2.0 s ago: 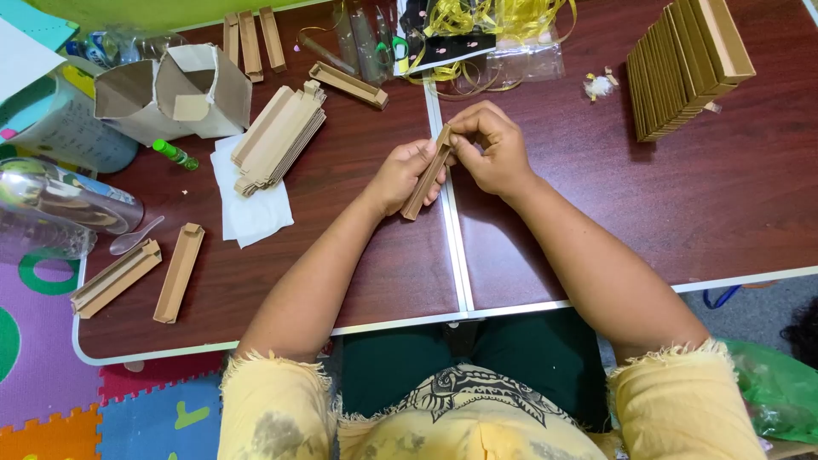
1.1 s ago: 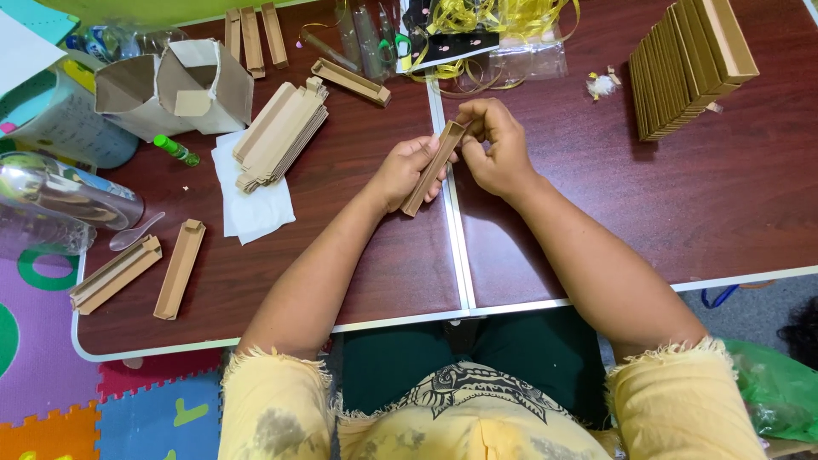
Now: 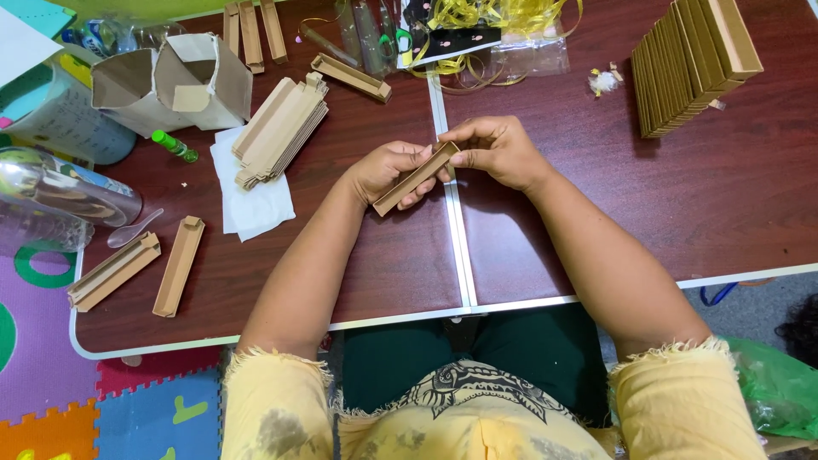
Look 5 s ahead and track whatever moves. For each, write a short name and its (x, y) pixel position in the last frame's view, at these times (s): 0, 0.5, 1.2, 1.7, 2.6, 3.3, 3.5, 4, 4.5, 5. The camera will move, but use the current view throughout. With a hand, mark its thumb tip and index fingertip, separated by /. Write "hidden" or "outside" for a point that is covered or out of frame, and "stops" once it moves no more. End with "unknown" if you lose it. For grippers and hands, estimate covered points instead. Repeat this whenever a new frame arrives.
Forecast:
narrow brown cardboard tray: (415, 179) (440, 104) (446, 125) (436, 132) (430, 131) (428, 130) (424, 136) (425, 134) (424, 119) (435, 121)
left hand: (433, 149)/(443, 175) (390, 109)/(400, 94) (419, 126)/(418, 110) (406, 115)/(408, 101) (416, 125)/(408, 106) (399, 113)/(393, 101) (410, 120)/(403, 107) (403, 114)/(398, 106) (393, 111)/(387, 104) (417, 128)/(412, 112)
right hand: (450, 162)/(442, 135) (478, 107)/(484, 86) (464, 138)/(465, 120) (450, 151)/(452, 134) (447, 148)/(452, 136) (450, 147)/(453, 134) (452, 148)/(450, 135) (443, 151)/(443, 135) (453, 130)/(456, 105) (462, 126)/(463, 107)

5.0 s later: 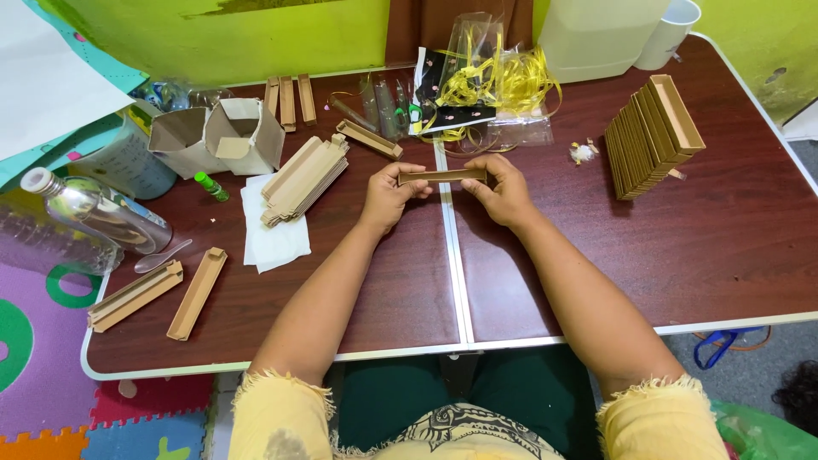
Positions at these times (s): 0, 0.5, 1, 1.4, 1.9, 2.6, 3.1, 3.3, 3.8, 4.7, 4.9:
narrow brown cardboard tray: (442, 176) (443, 179) (444, 181) (445, 184) (443, 176) (450, 180) (450, 187) (450, 187) (527, 126) (549, 160) (549, 160)
narrow brown cardboard tray: (368, 139) (368, 139) (368, 139) (368, 139) (368, 139) (368, 139) (368, 139) (368, 139) (368, 139) (368, 142) (386, 137)
left hand: (426, 181)/(423, 168) (430, 185)/(430, 170) (430, 186)/(430, 173) (427, 183)/(429, 175) (412, 170)/(414, 159) (414, 170)/(417, 159) (424, 179)/(425, 166) (424, 179)/(426, 166) (370, 157)/(369, 144) (393, 175)/(391, 158) (403, 180)/(406, 158)
right hand: (465, 182)/(466, 166) (462, 182)/(462, 169) (458, 186)/(457, 176) (456, 188)/(456, 174) (462, 189)/(461, 173) (463, 188)/(462, 176) (459, 197)/(457, 184) (458, 198)/(456, 185) (521, 144)/(532, 131) (481, 176)/(489, 155) (469, 181)/(475, 162)

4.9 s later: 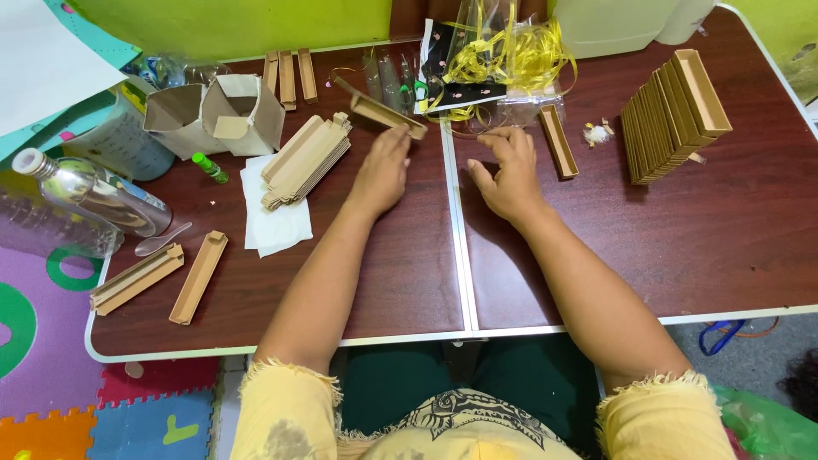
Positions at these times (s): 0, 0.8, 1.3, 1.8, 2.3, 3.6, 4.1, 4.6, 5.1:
narrow brown cardboard tray: (387, 116) (470, 134) (440, 152) (420, 153) (470, 186) (432, 156) (420, 151) (431, 158) (437, 149)
left hand: (405, 162)/(408, 138) (460, 194)/(475, 173) (456, 172)/(440, 158) (430, 160)/(428, 159) (465, 199)/(464, 181) (439, 164)/(429, 156) (427, 162)/(416, 154) (432, 162)/(417, 138) (436, 157)/(423, 130)
right hand: (473, 163)/(480, 142) (492, 147)/(484, 141) (461, 169)/(458, 156) (450, 192)/(445, 169) (486, 154)/(495, 121) (452, 190)/(459, 165) (450, 194)/(450, 172) (439, 202)/(443, 183) (434, 203)/(438, 200)

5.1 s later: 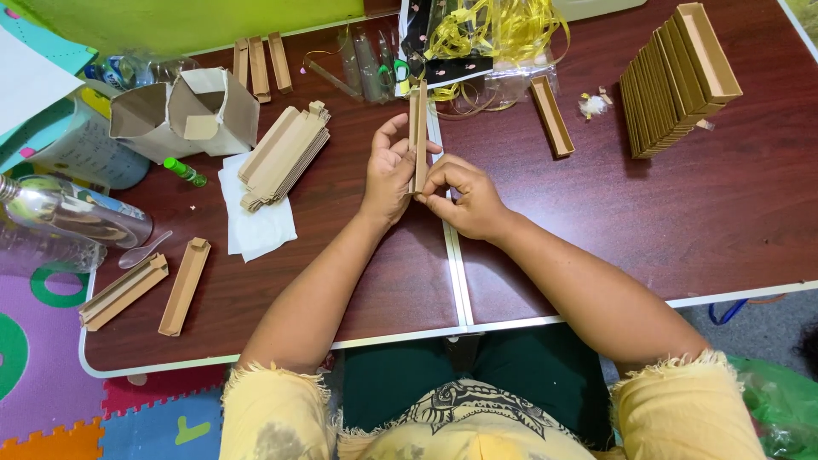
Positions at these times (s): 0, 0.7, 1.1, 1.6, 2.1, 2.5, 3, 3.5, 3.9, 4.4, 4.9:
narrow brown cardboard tray: (418, 138) (427, 140) (410, 131) (404, 130) (405, 125) (395, 123) (405, 125) (413, 129) (410, 128) (405, 127) (398, 130)
left hand: (419, 145)/(403, 117) (425, 148)/(422, 121) (410, 139)/(395, 113) (409, 144)/(383, 113) (401, 140)/(380, 113) (412, 142)/(380, 108) (427, 150)/(393, 109) (430, 157)/(397, 115) (429, 152)/(398, 115) (425, 147)/(397, 117) (416, 143)/(393, 120)
right hand: (417, 198)/(421, 194) (413, 198)/(417, 191) (421, 187)/(422, 181) (423, 183)/(426, 179) (436, 167)/(438, 166) (431, 179)/(433, 153) (433, 179)/(433, 160) (435, 174)/(438, 175) (436, 173)/(441, 177) (436, 177)/(441, 178) (434, 181)/(438, 182)

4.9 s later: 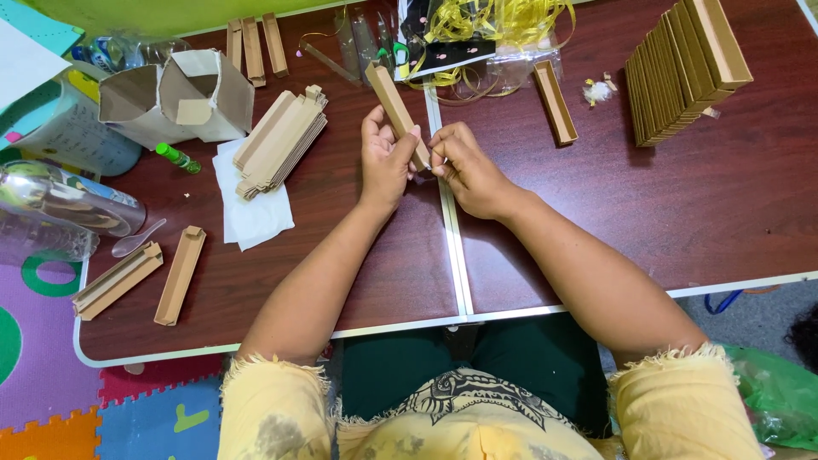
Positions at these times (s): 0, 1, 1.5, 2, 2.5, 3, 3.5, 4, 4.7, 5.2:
narrow brown cardboard tray: (397, 115) (381, 117) (390, 120) (398, 125) (398, 145) (399, 147) (398, 150) (400, 150) (399, 146) (400, 143)
left hand: (417, 129)/(393, 105) (399, 118)/(372, 111) (424, 132)/(380, 108) (414, 129)/(348, 112) (438, 152)/(436, 147) (435, 148)/(435, 150) (444, 154)/(435, 155) (443, 150)/(434, 152) (442, 149)/(431, 155) (436, 149)/(429, 156)
right hand: (435, 169)/(439, 170) (429, 167)/(441, 153) (442, 140)/(442, 151) (438, 153)/(439, 152) (449, 147)/(446, 148) (450, 145)/(448, 146) (447, 148)/(446, 149) (448, 145)/(447, 146) (446, 151)/(444, 151) (446, 154)/(443, 152)

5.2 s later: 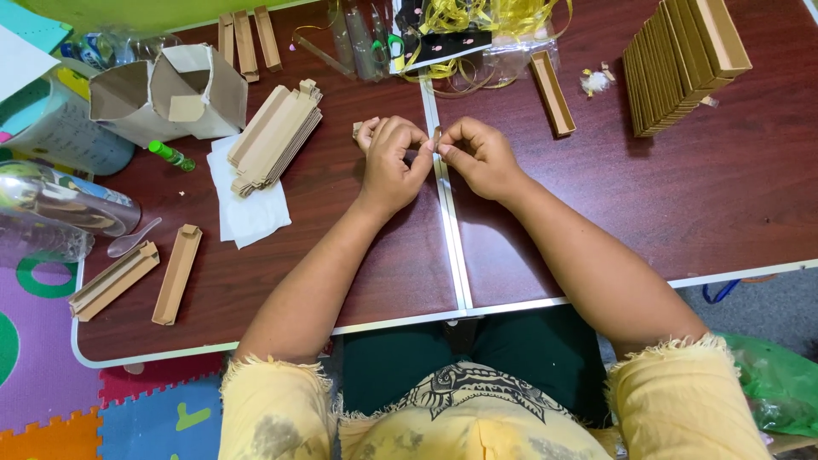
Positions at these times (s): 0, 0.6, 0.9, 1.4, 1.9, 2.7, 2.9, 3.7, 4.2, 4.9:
narrow brown cardboard tray: (396, 135) (399, 129) (396, 125) (395, 124) (378, 117) (376, 118) (377, 119) (401, 127) (418, 98) (416, 118)
left hand: (433, 141)/(425, 148) (432, 140)/(426, 144) (429, 138)/(423, 145) (428, 140)/(422, 147) (410, 126)/(405, 132) (404, 123)/(400, 129) (407, 125)/(402, 131) (456, 163)/(450, 164) (439, 147)/(432, 145) (417, 134)/(415, 123)
right hand: (443, 146)/(440, 144) (442, 145)/(440, 145) (446, 142)/(444, 142) (447, 137)/(447, 138) (460, 132)/(458, 128) (452, 168)/(448, 170) (453, 172)/(453, 170) (449, 135)/(445, 138) (447, 137)/(443, 121) (439, 148)/(439, 131)

